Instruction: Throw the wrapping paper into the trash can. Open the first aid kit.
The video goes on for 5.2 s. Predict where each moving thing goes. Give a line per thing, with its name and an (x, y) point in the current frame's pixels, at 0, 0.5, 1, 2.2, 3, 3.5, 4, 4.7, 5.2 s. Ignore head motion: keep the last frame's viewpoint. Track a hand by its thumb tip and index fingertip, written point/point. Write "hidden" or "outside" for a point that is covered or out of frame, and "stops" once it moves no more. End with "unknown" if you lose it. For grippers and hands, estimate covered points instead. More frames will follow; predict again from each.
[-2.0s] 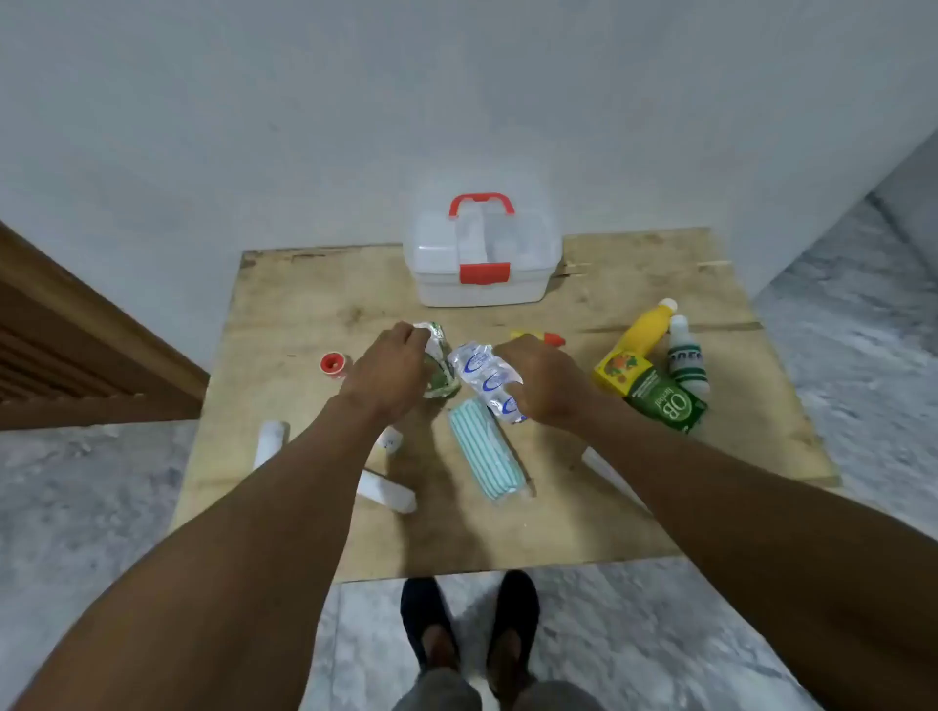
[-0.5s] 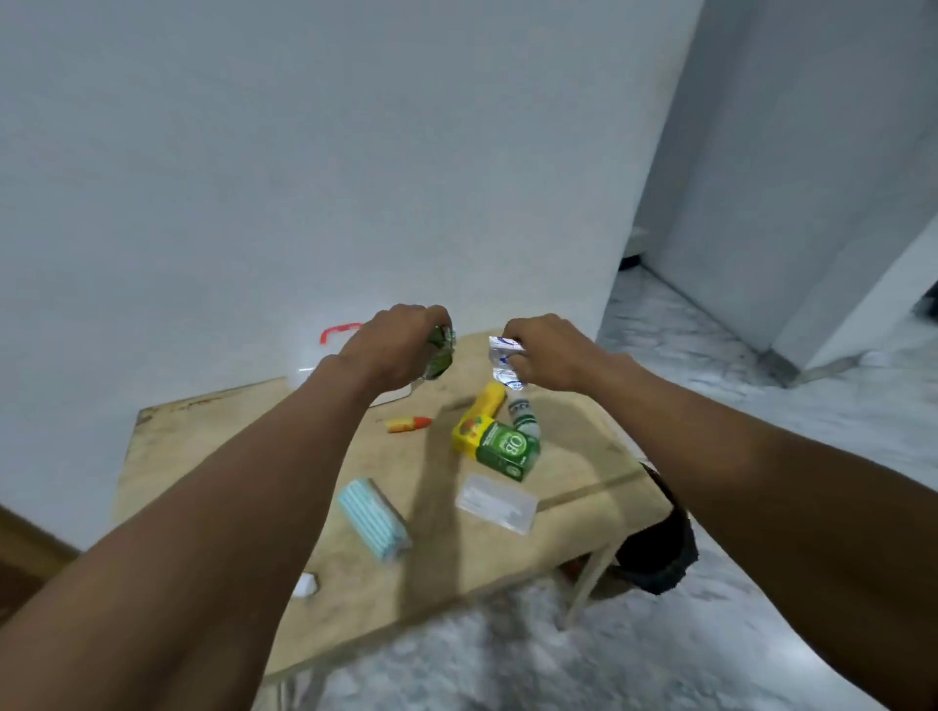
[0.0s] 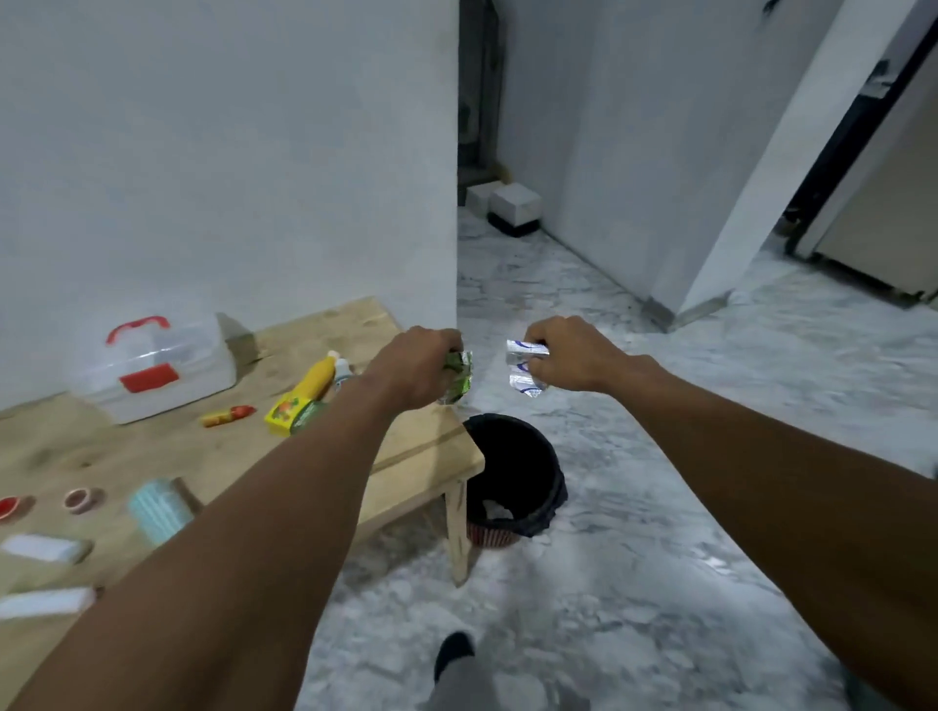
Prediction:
green crumpled wrapper: (459, 375) (528, 366) (519, 429) hidden hidden hidden hidden hidden hidden
white and blue wrapper: (523, 368) (571, 353) (547, 415) hidden hidden hidden hidden hidden hidden
clear first aid box with red handle: (152, 367) (152, 367) (152, 367) (152, 367) (152, 367) (152, 367) (152, 367) (191, 365) (183, 364)
left hand: (452, 372)/(456, 354) (525, 363)/(519, 355) (507, 428)/(507, 423) (532, 365)/(515, 357) (387, 388)/(337, 381) (115, 576)/(74, 568) (47, 419)/(25, 408) (96, 384)/(98, 362) (98, 383)/(99, 363)
right hand: (535, 366)/(537, 363) (577, 347)/(574, 345) (549, 408)/(542, 406) (550, 355)/(542, 342) (440, 324)/(423, 294) (197, 481)/(208, 440) (128, 400)/(148, 383) (149, 370)/(156, 386) (138, 365)/(153, 382)

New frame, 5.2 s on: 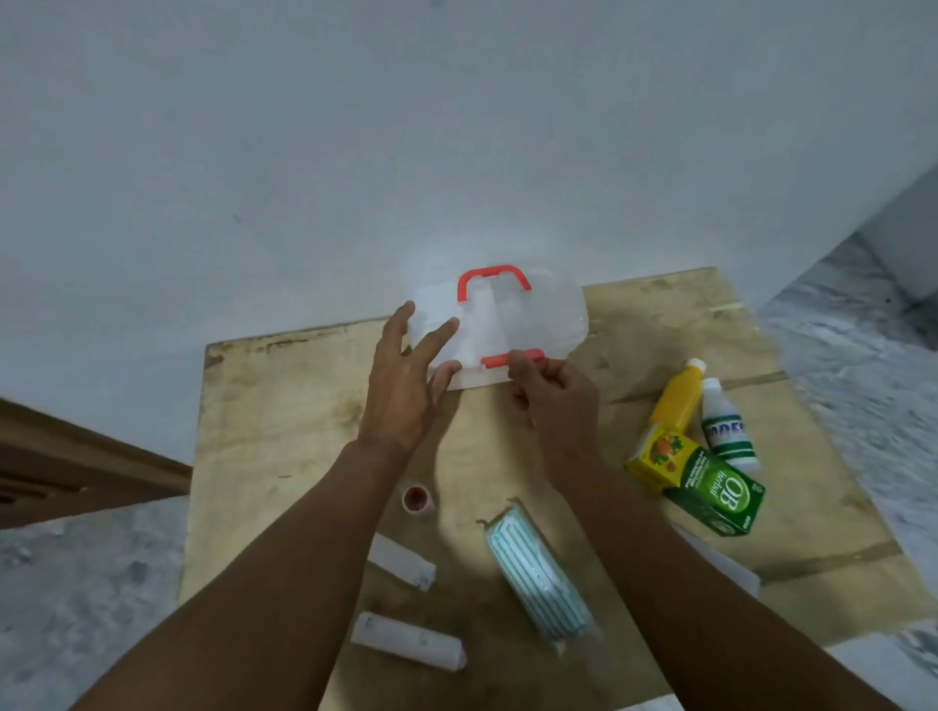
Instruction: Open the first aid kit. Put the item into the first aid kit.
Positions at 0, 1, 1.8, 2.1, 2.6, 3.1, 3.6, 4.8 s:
clear first aid box with red handle: (495, 323) (488, 343) (485, 352) (490, 340) (487, 341) (487, 342) (487, 333) (492, 340)
green and yellow medicine carton: (698, 479) (698, 479) (698, 479) (698, 479) (698, 479) (698, 479) (698, 479) (574, 331)
left hand: (452, 360)/(449, 327) (463, 391)/(413, 345) (470, 394)/(425, 343) (464, 394)/(405, 343) (465, 396)/(405, 345) (468, 398)/(411, 350) (490, 412)/(436, 342) (500, 396)/(429, 326)
right hand: (513, 354)/(515, 374) (524, 374)/(536, 349) (528, 307)/(539, 296) (527, 212)/(527, 201) (529, 205)/(525, 182) (523, 207)/(518, 175) (626, 377)/(636, 337) (605, 349)/(625, 298)

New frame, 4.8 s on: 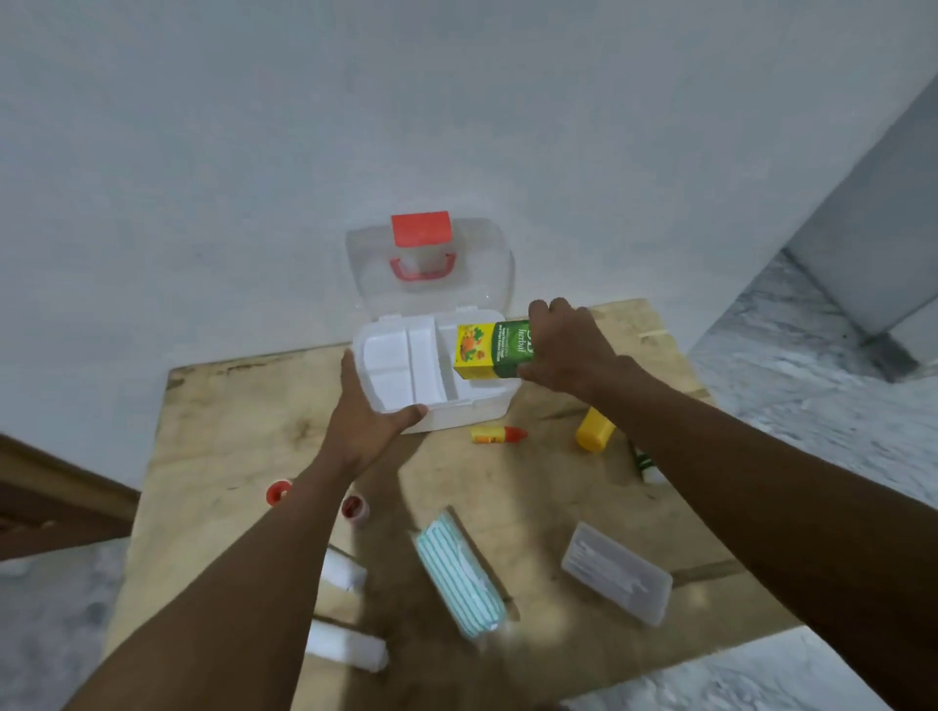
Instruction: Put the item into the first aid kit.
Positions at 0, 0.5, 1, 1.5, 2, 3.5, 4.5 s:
green and yellow medicine carton: (498, 350) (448, 355) stops
pack of teal face masks: (460, 576) (460, 576) (460, 576) (460, 576) (448, 565) hidden (453, 384)
left hand: (427, 407)/(366, 346) (429, 404)/(376, 340) (423, 402)/(374, 339) (423, 408)/(365, 346) (423, 403)/(346, 348) (424, 401)/(370, 343) (425, 402)/(369, 346)
right hand: (519, 364)/(537, 319) (445, 376)/(458, 345) (441, 386)/(452, 347) (469, 394)/(468, 369) (431, 602)/(472, 532) (446, 388)/(451, 378) (506, 383)/(496, 372)

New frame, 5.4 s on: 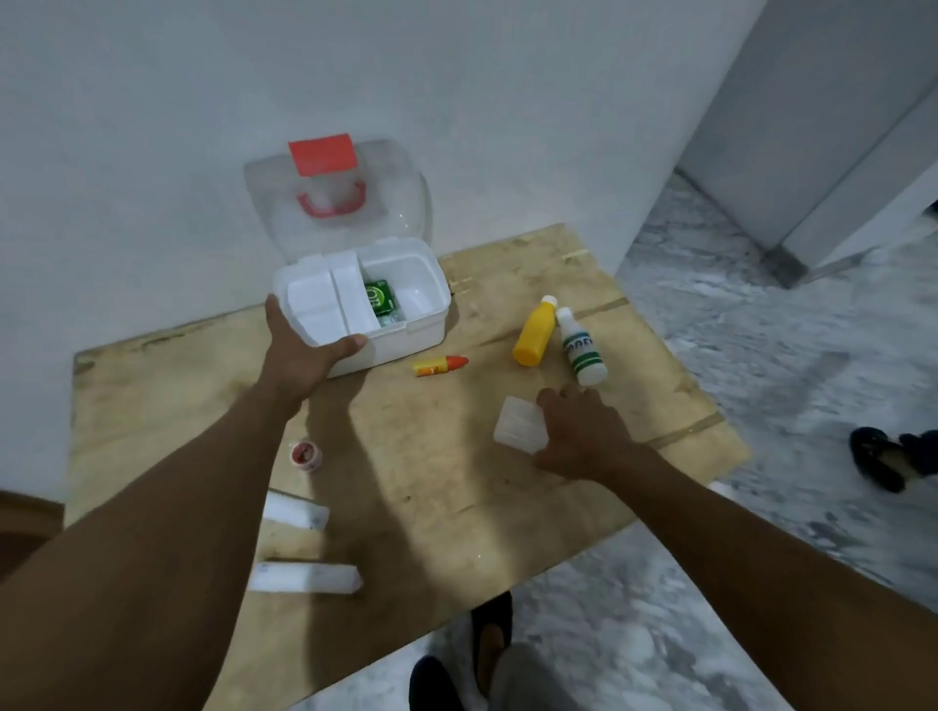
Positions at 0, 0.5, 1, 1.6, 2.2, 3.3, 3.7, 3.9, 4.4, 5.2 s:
clear first aid box with red handle: (362, 298) (367, 288) (358, 282) (357, 275) (361, 281) (362, 292) stops
flat clear plastic case: (539, 431) (402, 251) (375, 269) (370, 269) (367, 271) (380, 279) stops
white bottle with green label: (580, 349) (580, 349) (580, 349) (580, 349) (580, 349) (578, 352) (577, 353) (578, 356) (596, 369) (559, 327)
left hand: (362, 337)/(278, 296) (367, 333)/(297, 287) (362, 327)/(297, 282) (359, 317)/(294, 271) (359, 324)/(296, 283) (362, 333)/(292, 289) (362, 331)/(294, 286) (366, 331)/(304, 293) (368, 335)/(309, 289) (352, 343)/(259, 246)
right hand: (529, 456)/(542, 405) (422, 273)/(436, 239) (380, 296)/(389, 270) (373, 303)/(381, 274) (365, 307)/(368, 276) (550, 325)/(559, 309) (555, 322)/(565, 309) (555, 325)/(564, 310) (569, 358)/(589, 304) (542, 336)/(549, 285)

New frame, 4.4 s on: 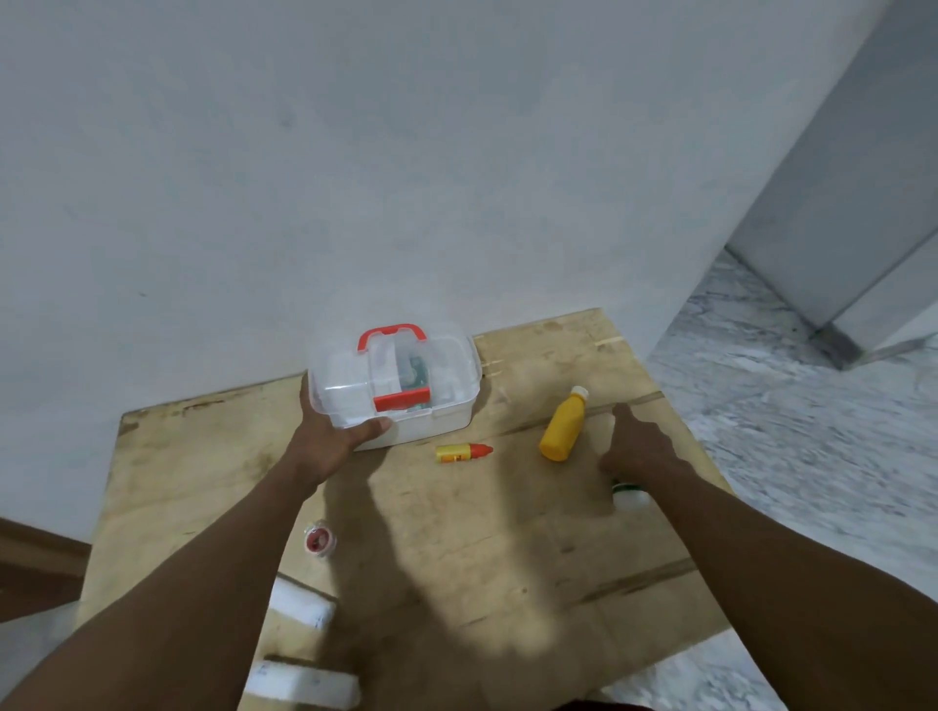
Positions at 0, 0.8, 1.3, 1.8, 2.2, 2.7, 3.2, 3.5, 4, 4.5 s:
clear first aid box with red handle: (396, 384) (394, 380) (407, 404) stops
white bottle with green label: (627, 469) (585, 427) (484, 357) (452, 346) (444, 380) (444, 383) (451, 380) (450, 368) stops
yellow bottle with white cap: (564, 425) (564, 425) (564, 425) (564, 425) (564, 425) (564, 425) (564, 425) (564, 425) (564, 429) (515, 340)
left hand: (395, 425)/(343, 373) (378, 431)/(302, 333) (392, 466)/(308, 359) (397, 462)/(331, 351) (410, 457)/(329, 376) (410, 449)/(340, 369) (407, 453)/(359, 375) (405, 448)/(347, 378) (408, 445)/(347, 384) (403, 444)/(338, 387)
right hand: (599, 459)/(622, 402) (570, 437)/(581, 382) (464, 367)/(494, 303) (436, 366)/(449, 305) (451, 381)/(436, 351) (450, 382)/(446, 358) (468, 381)/(458, 349) (500, 356)/(509, 342) (549, 412)/(571, 391) (508, 329)/(543, 293)

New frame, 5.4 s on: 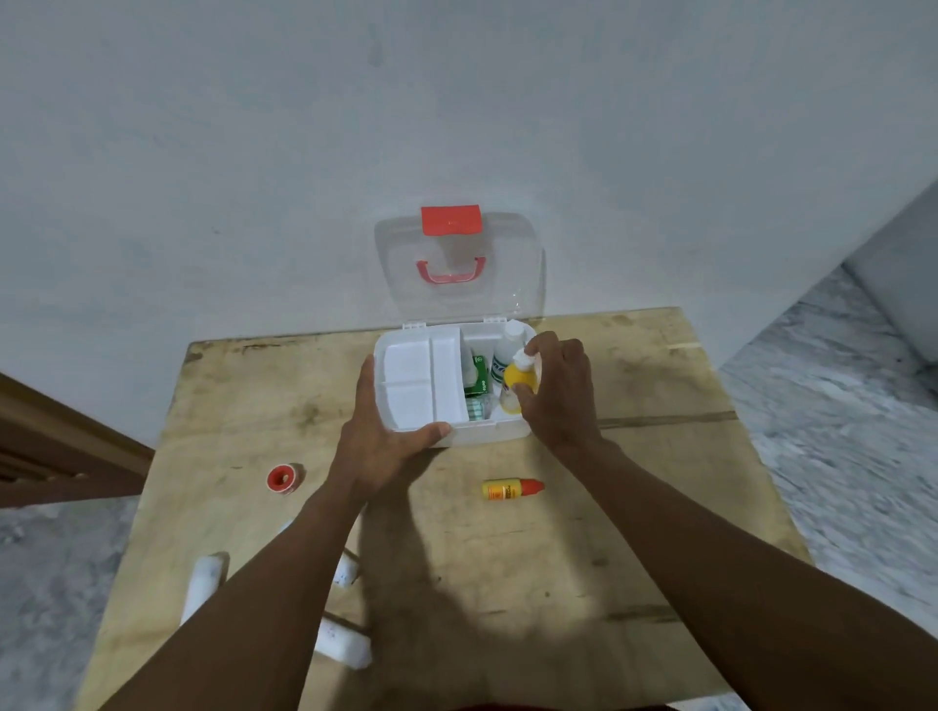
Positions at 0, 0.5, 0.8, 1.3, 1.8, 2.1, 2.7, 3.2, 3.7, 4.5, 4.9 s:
small yellow bottle with red cap: (511, 488) (506, 491) (523, 473) (496, 386) (488, 397) (487, 398) (496, 398) stops
left hand: (449, 424)/(398, 357) (446, 429)/(391, 356) (444, 428)/(389, 355) (447, 426)/(394, 356) (444, 425)/(392, 356) (446, 424)/(392, 357) (444, 427)/(394, 356) (446, 424)/(399, 352) (448, 424)/(404, 352) (372, 586)/(331, 574) (354, 585)/(281, 622)
right hand: (523, 392)/(533, 358) (504, 506)/(515, 478) (516, 480)/(529, 469) (490, 384)/(504, 362) (500, 378)/(499, 377) (503, 380)/(500, 381) (531, 381)/(527, 381) (488, 433)/(517, 327) (478, 424)/(521, 333) (489, 425)/(528, 323) (489, 430)/(531, 324)

